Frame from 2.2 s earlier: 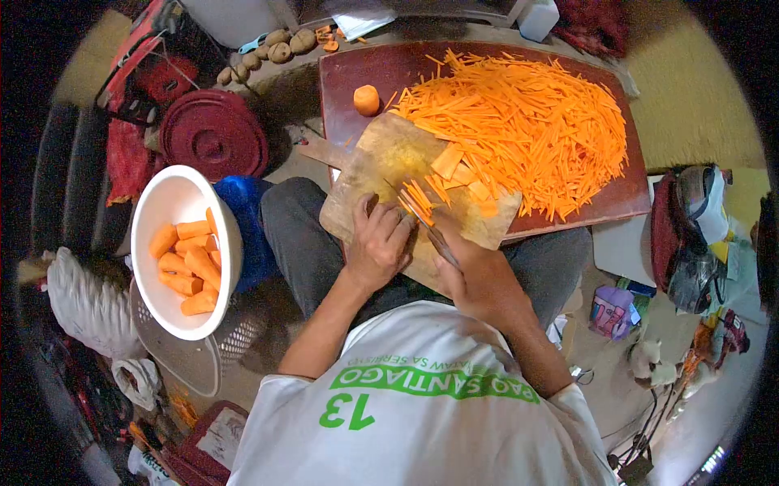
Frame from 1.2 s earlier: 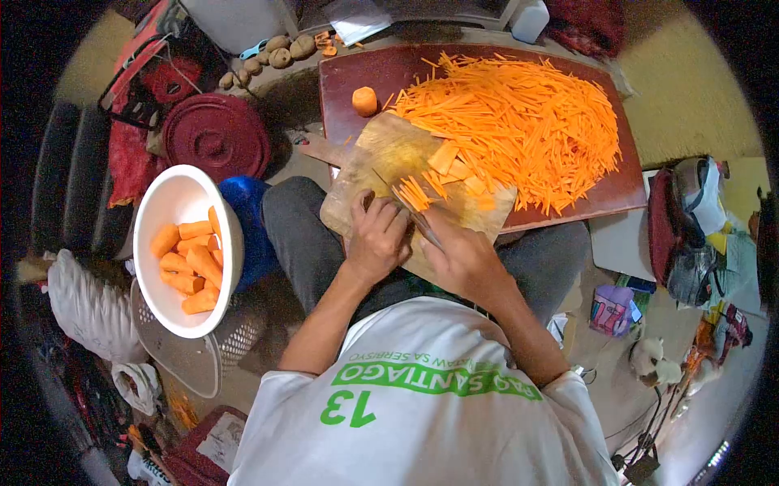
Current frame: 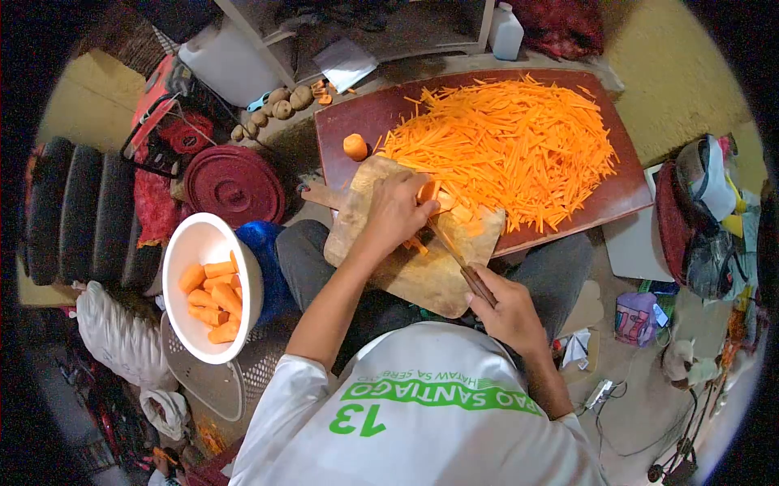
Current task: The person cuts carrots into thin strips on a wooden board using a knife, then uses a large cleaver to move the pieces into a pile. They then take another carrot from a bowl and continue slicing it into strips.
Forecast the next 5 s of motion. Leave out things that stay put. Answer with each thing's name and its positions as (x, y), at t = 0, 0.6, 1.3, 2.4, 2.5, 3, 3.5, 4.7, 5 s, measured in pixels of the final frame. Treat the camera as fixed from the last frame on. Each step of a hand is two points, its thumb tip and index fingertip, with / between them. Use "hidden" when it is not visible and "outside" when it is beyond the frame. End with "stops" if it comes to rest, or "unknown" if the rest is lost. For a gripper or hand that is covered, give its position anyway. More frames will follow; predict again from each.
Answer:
cleaver with wooden handle: (452, 252) (436, 265) (407, 233) (457, 244) (456, 244) (466, 246) (459, 233) (465, 226) (453, 247)
small bunch of carrot strips: (415, 244) (415, 244) (417, 206) (412, 201) (412, 201) (412, 201) (402, 191) (417, 179) hidden
stack of flat carrot slices: (428, 192) (365, 197) (398, 252) (406, 245) stops
left hand: (431, 200)/(425, 179) (370, 209)/(358, 182) (405, 254)/(399, 240) (388, 227)/(382, 212) (404, 231)/(398, 213) (409, 235)/(412, 212) (403, 230)/(409, 201) (403, 206)/(410, 194) (390, 216)/(395, 195)
right hand: (472, 297)/(474, 265) (459, 305)/(457, 274) (440, 274)/(434, 241) (481, 287)/(478, 263) (480, 284)/(477, 258) (488, 273)/(484, 248) (479, 257)/(476, 233) (482, 263)/(484, 239) (477, 295)/(477, 261)

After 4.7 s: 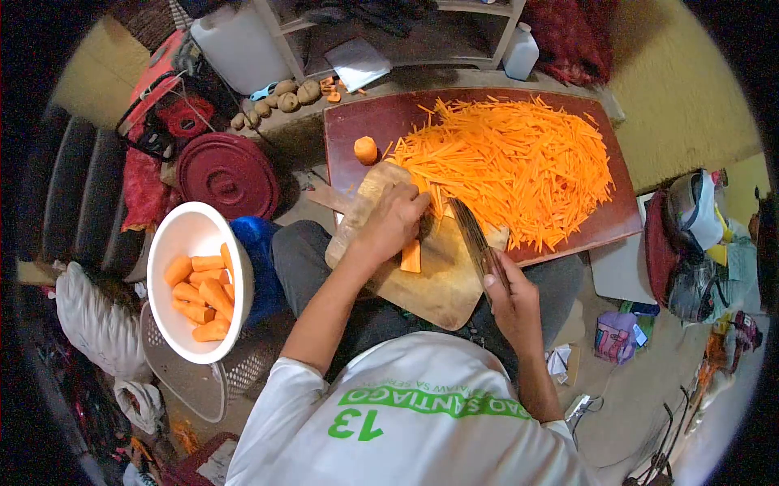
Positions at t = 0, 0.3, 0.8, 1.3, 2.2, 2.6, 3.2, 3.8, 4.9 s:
cleaver with wooden handle: (475, 242) (462, 262) (441, 263) (439, 267) (428, 253) (417, 247) (416, 254) (428, 263) (417, 250)
left hand: (413, 216)/(422, 205) (398, 225)/(406, 204) (409, 276)/(411, 252) (418, 270)/(412, 246) (417, 272)/(413, 248) (416, 270)/(412, 253) (404, 271)/(411, 252) (403, 272)/(408, 254) (399, 276)/(405, 254)
right hand: (489, 279)/(492, 256) (481, 310)/(484, 277) (456, 299)/(453, 266) (459, 306)/(459, 274) (446, 292)/(445, 257) (432, 283)/(430, 252) (432, 287)/(429, 255) (447, 304)/(447, 272) (440, 285)/(436, 254)

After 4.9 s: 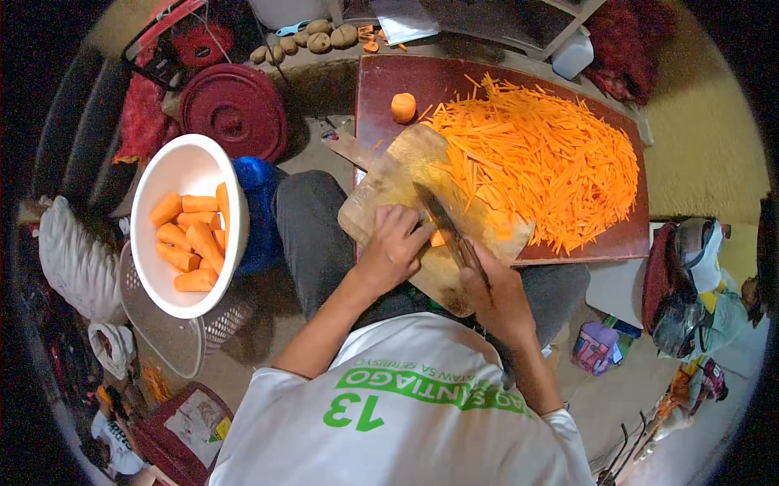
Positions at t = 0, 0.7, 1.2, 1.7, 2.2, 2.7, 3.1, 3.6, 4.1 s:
cleaver with wooden handle: (448, 228) (453, 248) (450, 241) (445, 233) (440, 223) (442, 238) (451, 228) (454, 253) (454, 250)
right hand: (468, 271)/(467, 237) (466, 289)/(468, 256) (467, 284)/(468, 247) (459, 274)/(462, 242) (457, 261)/(456, 233) (456, 280)/(456, 252) (467, 270)/(468, 238) (470, 299)/(468, 265) (470, 295)/(473, 264)

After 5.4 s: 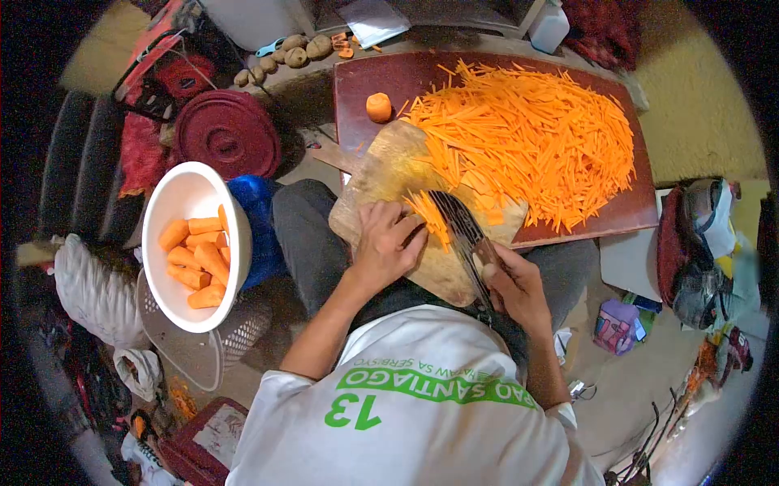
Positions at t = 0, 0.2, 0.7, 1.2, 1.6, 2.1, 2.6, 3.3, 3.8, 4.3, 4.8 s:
cleaver with wooden handle: (465, 238) (456, 230) (471, 280) (460, 184) (512, 184) (544, 234) (535, 231) (446, 239) (446, 253) (420, 234) (421, 234)
flat carrot slice: hidden hidden hidden hidden hidden hidden (493, 189) (412, 214) (419, 221) stops
left hand: (423, 234)/(422, 219) (421, 229)/(419, 217) (389, 208)/(389, 199) (384, 203)/(383, 191) (431, 216)/(431, 204) (482, 195)/(489, 184) (480, 181)/(492, 174) (406, 230)/(402, 214) (420, 237)/(419, 223) (408, 242)/(412, 225) (408, 242)/(412, 227)
right hand: (486, 266)/(479, 243) (469, 257)/(467, 224) (495, 312)/(489, 281) (487, 214)/(480, 184) (538, 219)/(535, 193) (566, 269)/(553, 243) (556, 265)/(546, 242) (464, 279)/(463, 245) (464, 297)/(465, 263) (440, 283)/(439, 243) (442, 275)/(440, 244)

